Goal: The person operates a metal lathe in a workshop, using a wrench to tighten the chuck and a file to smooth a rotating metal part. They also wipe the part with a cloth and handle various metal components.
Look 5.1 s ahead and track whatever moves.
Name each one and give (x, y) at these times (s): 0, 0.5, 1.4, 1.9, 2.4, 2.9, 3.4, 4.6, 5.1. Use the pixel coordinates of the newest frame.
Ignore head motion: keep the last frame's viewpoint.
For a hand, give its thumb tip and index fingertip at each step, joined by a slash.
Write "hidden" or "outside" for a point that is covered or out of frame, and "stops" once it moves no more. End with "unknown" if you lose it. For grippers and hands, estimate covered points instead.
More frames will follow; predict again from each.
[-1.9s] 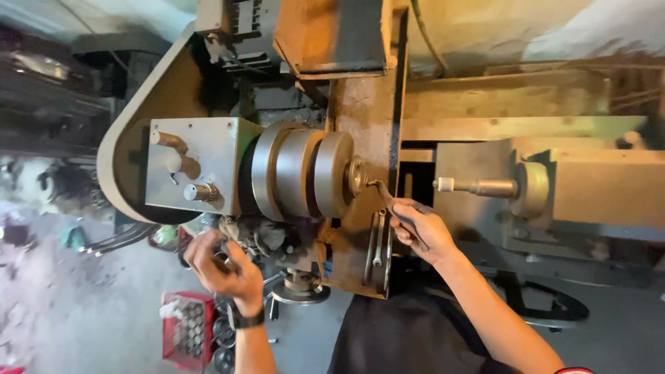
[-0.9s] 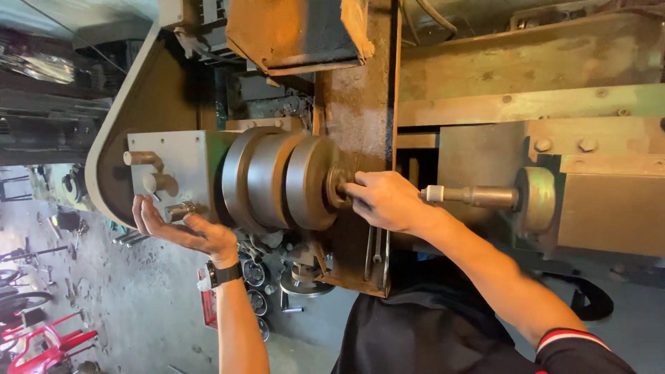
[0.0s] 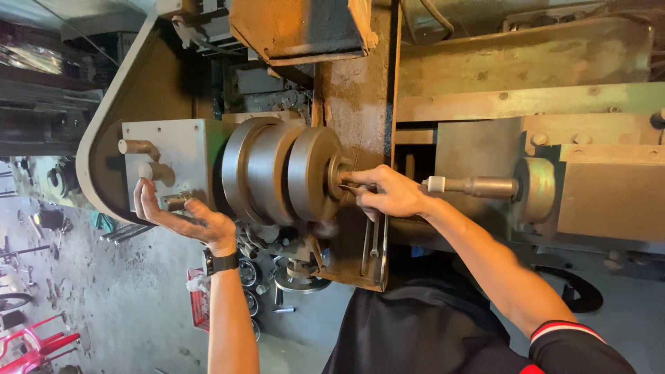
left hand: (187, 200)/(143, 187) (189, 197)/(147, 181) (191, 197)/(149, 184) (194, 197)/(152, 183) (195, 194)/(153, 181) (196, 192)/(155, 179) stops

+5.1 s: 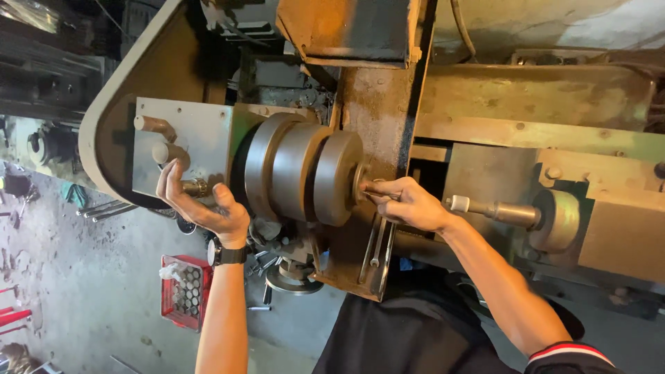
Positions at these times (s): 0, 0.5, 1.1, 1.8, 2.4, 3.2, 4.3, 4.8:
thin metal file: (377, 194) (377, 194) (374, 194) (376, 195) (377, 195) (376, 193) (475, 255) hidden
left hand: (219, 183)/(177, 162) (220, 181)/(178, 161) (219, 181)/(177, 162) (221, 182)/(180, 162) (222, 181)/(180, 162) (223, 186)/(179, 167) (282, 275)/(269, 263) (472, 357)/(491, 339)
right hand: (381, 210)/(358, 191) (383, 209)/(360, 191) (377, 209)/(354, 193) (382, 211)/(357, 191) (381, 210)/(358, 193) (380, 209)/(359, 196) (486, 273)/(480, 259) outside

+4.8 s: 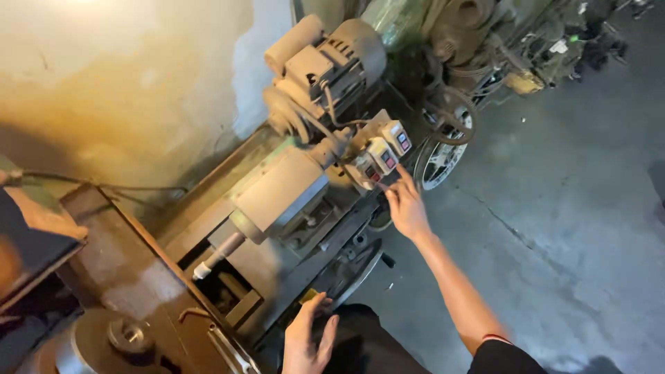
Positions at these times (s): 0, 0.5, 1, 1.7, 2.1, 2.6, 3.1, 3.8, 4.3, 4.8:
round steel lathe chuck: (93, 348) (93, 348) (93, 348) (104, 364) (102, 359) (111, 350) (111, 353) (128, 335) (99, 356) (100, 348)
steel combination wrench: (233, 351) (233, 351) hidden hidden hidden (272, 349) (205, 310) (192, 305) (198, 312) (192, 303)
left hand: (335, 318)/(324, 295) (316, 320)/(303, 300) outside/(231, 372) (36, 336)/(34, 327) (54, 332)/(46, 328) (53, 325)/(59, 337) (35, 341)/(6, 350) (46, 337)/(33, 352) outside outside
right hand: (391, 191)/(393, 190) (393, 177)/(396, 176) (343, 224)/(351, 221) (238, 333)/(231, 314) (246, 345)/(242, 322) (265, 369)/(267, 361) (203, 321)/(193, 303) (198, 315)/(183, 296) (199, 323)/(187, 304) (197, 321)/(190, 305)

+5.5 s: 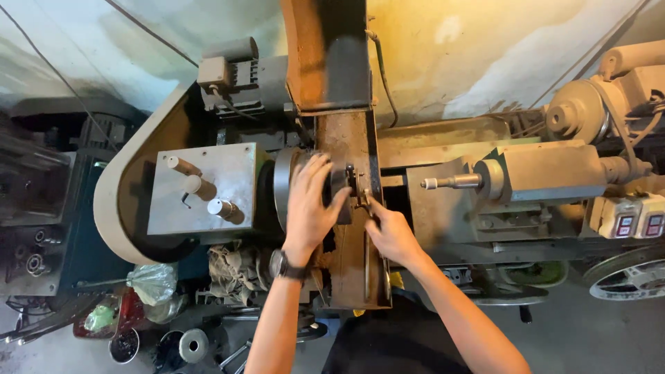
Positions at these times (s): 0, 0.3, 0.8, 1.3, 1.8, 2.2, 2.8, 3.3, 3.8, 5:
steel combination wrench: (370, 205) (364, 198) (374, 271) stops
metal connecting rod with ring end: (351, 177) (350, 167) (349, 170) (349, 166) (349, 162) stops
left hand: (340, 189)/(324, 165) (356, 170)/(348, 160) (355, 173)/(347, 161) (356, 169)/(348, 158) (356, 167)/(347, 154) (354, 167)/(346, 159) stops
right hand: (372, 218)/(372, 197) (363, 218)/(368, 193) (377, 235)/(381, 222) (366, 185)/(366, 181) (361, 189)/(360, 186) (361, 191)/(360, 191) (363, 191)/(361, 185) (364, 189)/(363, 185) (368, 185)/(366, 186) (375, 183)/(369, 188)

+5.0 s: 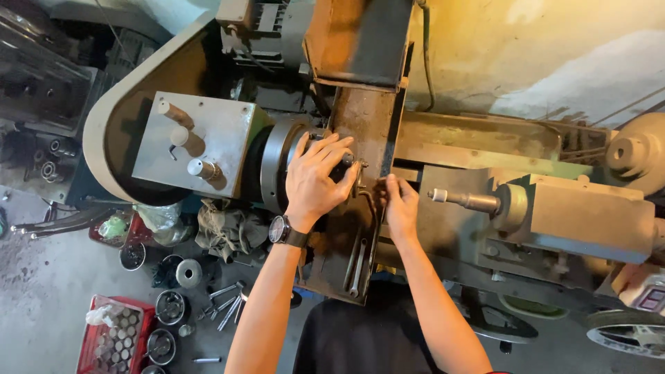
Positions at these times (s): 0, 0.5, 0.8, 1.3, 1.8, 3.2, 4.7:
right hand: (383, 180)/(376, 184) (366, 186)/(366, 182) (367, 187)/(368, 182) (368, 185)/(368, 184) (367, 184)/(366, 185) (368, 167)/(368, 166) (372, 167)/(372, 165)

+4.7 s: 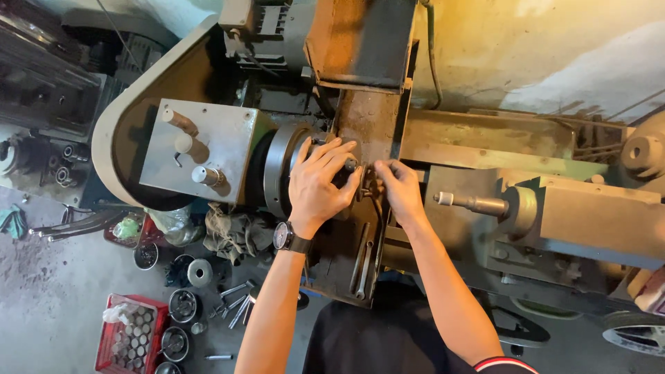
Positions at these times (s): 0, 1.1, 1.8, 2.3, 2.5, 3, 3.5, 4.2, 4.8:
round metal clamp plate: (364, 181) (374, 181) (384, 226) (373, 222) (369, 221) (360, 218) (344, 235) stops
metal connecting rod with ring end: (351, 165) (352, 171) (354, 175) (368, 242) (297, 275) (291, 281) (242, 284) (195, 272) (162, 293)
dirty brown cloth: (235, 233) (235, 233) (235, 233) (235, 233) (235, 233) (235, 233) (235, 233) (208, 328) (253, 304)
left hand: (357, 170)/(351, 161) (359, 174)/(352, 162) (365, 183)/(358, 172) (376, 251)/(373, 232) (303, 277)/(297, 268) (284, 307)/(296, 285) (254, 286)/(251, 277) (215, 282)/(202, 264) (166, 306)/(162, 304)
right hand: (376, 169)/(376, 166) (365, 191)/(372, 167) (368, 229)/(377, 213) (400, 232)/(401, 203) (351, 231)/(359, 206) (367, 224)/(365, 213) (274, 248)/(286, 243) (220, 255)/(212, 256) (275, 283)/(275, 259)

